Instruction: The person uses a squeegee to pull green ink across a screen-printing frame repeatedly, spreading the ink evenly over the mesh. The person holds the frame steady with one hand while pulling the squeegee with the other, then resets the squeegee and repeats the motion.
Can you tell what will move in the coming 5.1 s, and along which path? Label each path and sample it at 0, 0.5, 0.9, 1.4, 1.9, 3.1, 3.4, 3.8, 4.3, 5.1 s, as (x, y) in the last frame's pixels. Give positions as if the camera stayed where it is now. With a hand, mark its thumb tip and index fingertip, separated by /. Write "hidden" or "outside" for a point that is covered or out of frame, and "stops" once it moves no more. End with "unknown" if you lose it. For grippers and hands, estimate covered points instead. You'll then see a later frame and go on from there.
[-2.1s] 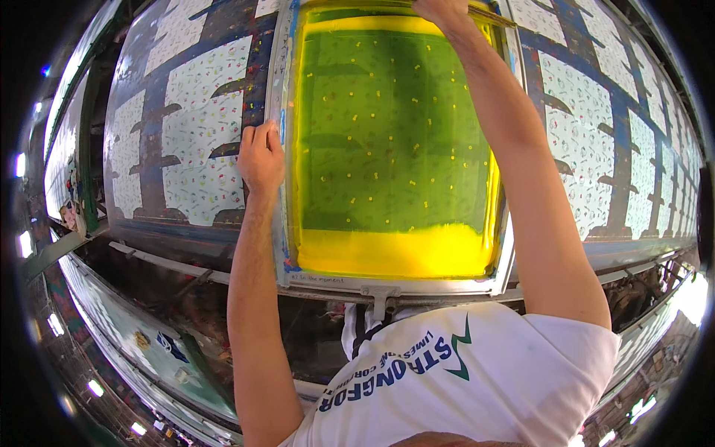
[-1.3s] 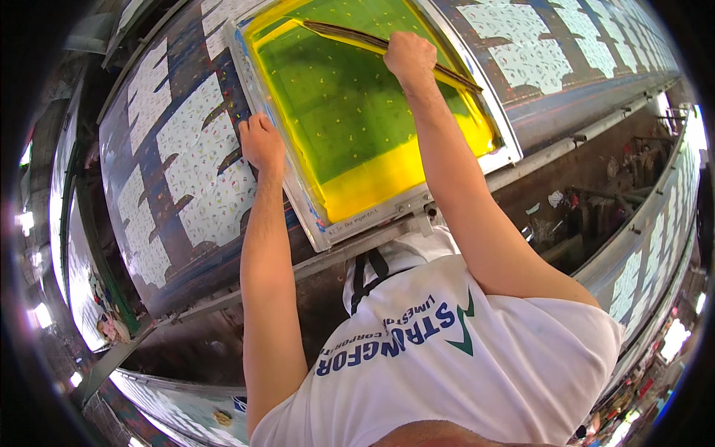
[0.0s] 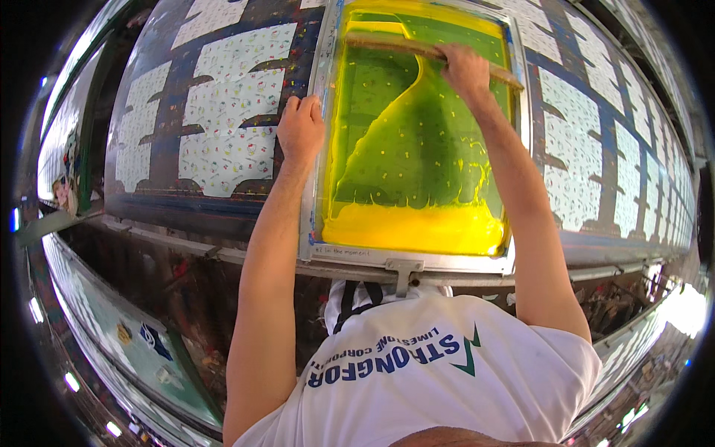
wooden squeegee: (436, 54) (426, 14) (416, 39) (399, 169) (417, 205) (403, 245) stops
metal screen-printing frame with green mesh: (418, 121) (417, 127) (421, 136) (413, 115) (421, 118) (407, 117) (407, 113) (392, 97) (429, 117) (418, 119)
left hand: (317, 104)/(315, 100) (314, 111)/(312, 106) (313, 108)/(311, 103) (309, 97)/(307, 93) (334, 93)/(321, 79) (294, 93)/(283, 82) (285, 97)/(275, 85) (258, 78)/(248, 64) (314, 92)/(301, 77) (313, 92)/(300, 78)
right hand: (447, 65)/(437, 45) (430, 10)/(426, 4) (429, 41)/(426, 39) (416, 169)/(399, 162) (432, 210)/(424, 200) (497, 186)/(511, 176) (496, 189)/(512, 173) (500, 170)/(513, 156) (522, 182)/(533, 170) (478, 231)/(493, 198)

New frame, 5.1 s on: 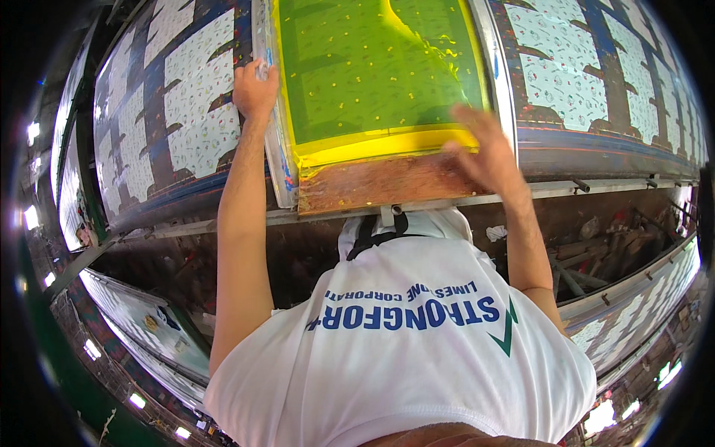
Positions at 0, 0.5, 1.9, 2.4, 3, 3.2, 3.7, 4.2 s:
wooden squeegee: (391, 182) (393, 162) outside outside (397, 91) (401, 146) (400, 146) (396, 167)
left hand: (273, 69)/(259, 61) (291, 67)/(277, 61) (279, 66)/(277, 63) (279, 67)/(276, 65) (282, 65)/(279, 64) (284, 65)/(281, 63) (290, 62)/(276, 56) (270, 65)/(258, 59)
right hand: (445, 149)/(453, 114) (410, 170)/(391, 150) outside outside (405, 90)/(399, 86) (408, 148)/(398, 139) (407, 153)/(400, 145) (443, 155)/(439, 130)

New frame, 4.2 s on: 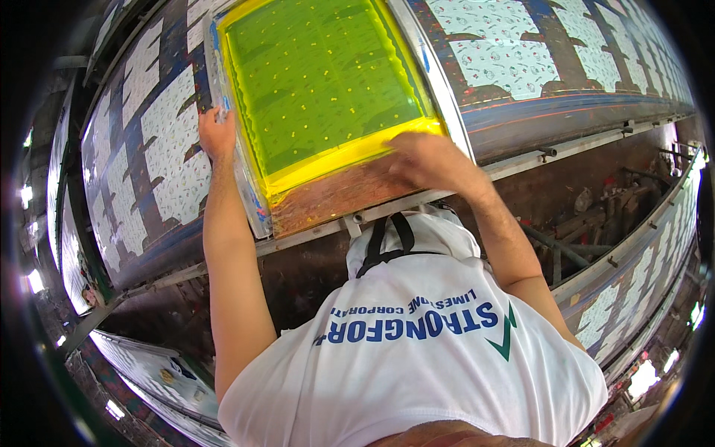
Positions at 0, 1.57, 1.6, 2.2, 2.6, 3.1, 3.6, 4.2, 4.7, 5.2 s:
wooden squeegee: (360, 188) (375, 186) (375, 186) (375, 186) (366, 181) (368, 168) (347, 117) outside (319, 14) (355, 153)
metal screen-printing frame with green mesh: (322, 80) (324, 60) (323, 59) (330, 74) (334, 90) (329, 89) (330, 94) (329, 93) (330, 98) (330, 91)
left hand: (230, 112)/(219, 108) (229, 99)/(216, 93) (228, 101)/(214, 94) (241, 109)/(228, 104) (245, 109)/(233, 104) (245, 108)/(233, 103) (249, 113)/(237, 110) (245, 123)/(233, 118) (243, 123)/(232, 119) (246, 111)/(234, 107)
right hand: (400, 165)/(391, 142) (459, 90)/(464, 72) (456, 90)/(462, 72) (434, 117)/(442, 83) (385, 194)/(358, 174) (380, 169)/(361, 159) (359, 121)/(342, 110) outside (302, 13)/(303, 9) (368, 152)/(357, 147)

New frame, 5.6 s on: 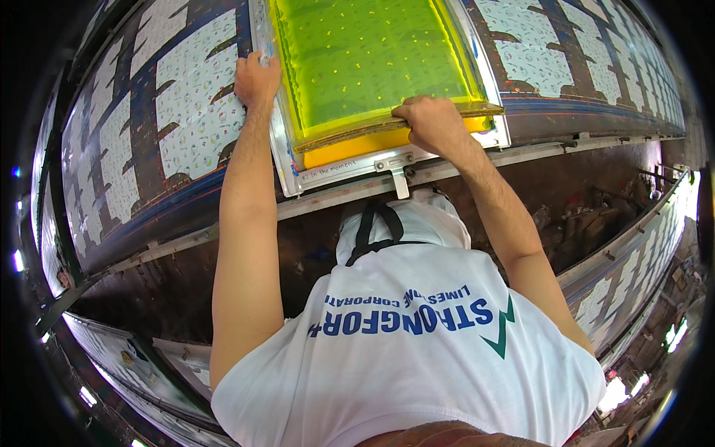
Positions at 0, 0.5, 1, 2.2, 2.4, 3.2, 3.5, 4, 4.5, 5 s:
wooden squeegee: (400, 123) (391, 157) (459, 138) (459, 138) (459, 138) (414, 149) (396, 141) (389, 134) (358, 19) outside
metal screen-printing frame with green mesh: (371, 50) (351, 55) (350, 48) (402, 45) (396, 39) (382, 54) (372, 57) (361, 56) (362, 50) (366, 48)
left hand: (273, 58)/(259, 54) (251, 66)/(236, 62) (239, 72)/(227, 68) (298, 62)/(284, 55) (286, 59)/(273, 52) (276, 56)/(261, 52) (269, 57)/(259, 59) (259, 61)/(256, 66) (255, 66)/(254, 60) (254, 68)/(254, 61)
right hand: (415, 124)/(403, 117) (403, 177)/(395, 150) (459, 90)/(469, 74) (497, 96)/(505, 80) (497, 94)/(507, 77) (436, 170)/(412, 142) (421, 144)/(403, 128) (415, 136)/(397, 120) (371, 28)/(366, 20) outside

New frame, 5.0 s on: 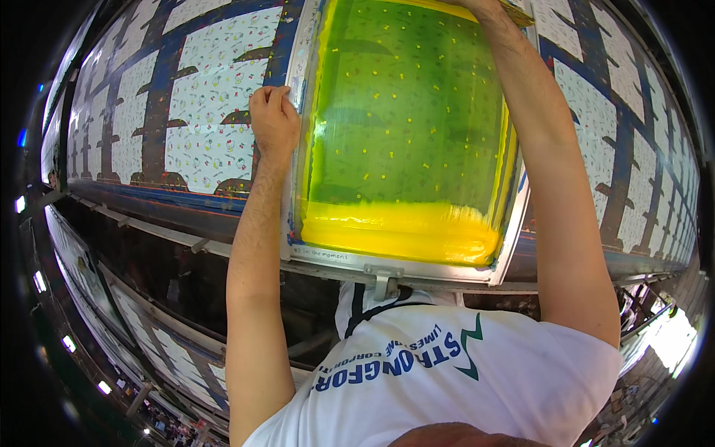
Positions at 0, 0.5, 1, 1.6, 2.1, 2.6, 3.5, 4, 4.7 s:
wooden squeegee: (464, 2) (423, 37) (390, 237) (401, 269) (424, 277) (424, 277) (424, 277) (424, 277) (388, 256)
metal screen-printing frame with green mesh: (408, 117) (406, 120) (409, 123) (406, 107) (416, 118) (430, 109) (438, 119) (431, 121) (410, 128)
left hand: (283, 98)/(286, 89) (285, 96)/(289, 80) (311, 87)/(299, 69) (300, 80)/(287, 65) (292, 83)/(279, 66) (286, 78)/(272, 65) (305, 80)/(295, 66) (299, 88)/(289, 74) (307, 94)/(295, 81)
right hand: outside (430, 39)/(437, 35) (411, 227)/(403, 213) (400, 263)/(397, 238) (510, 197)/(524, 186) (515, 204)/(531, 185) (529, 210)/(545, 196) (519, 214)/(542, 201) (407, 258)/(399, 234)

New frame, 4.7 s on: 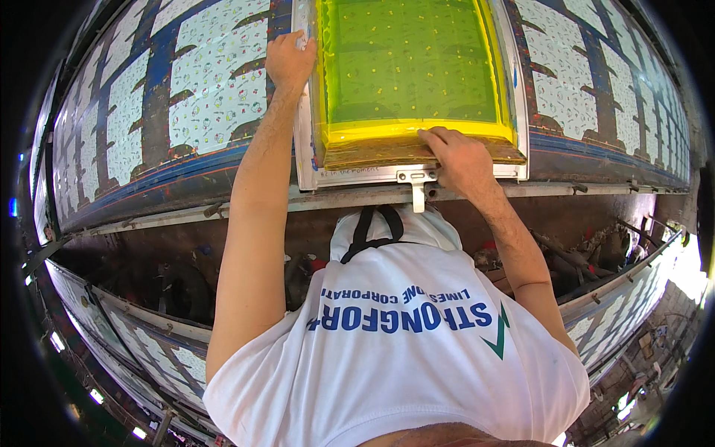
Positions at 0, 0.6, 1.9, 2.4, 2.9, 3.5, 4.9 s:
wooden squeegee: (425, 152) (419, 127) outside (420, 126) (423, 141) (428, 157) (428, 157)
metal screen-printing frame with green mesh: (409, 56) (405, 50) (406, 53) (408, 52) (408, 50) (420, 41) (517, 6)
left hand: (311, 41)/(298, 33) (303, 36)/(299, 32) (299, 38)/(296, 35) (310, 34)/(298, 30) (309, 37)/(295, 28) (298, 35)/(287, 28) outside
right hand: (440, 161)/(428, 135) (438, 129)/(426, 112) outside (439, 129)/(428, 118) (436, 143)/(431, 135) (515, 102)/(525, 88) (589, 74)/(593, 65)

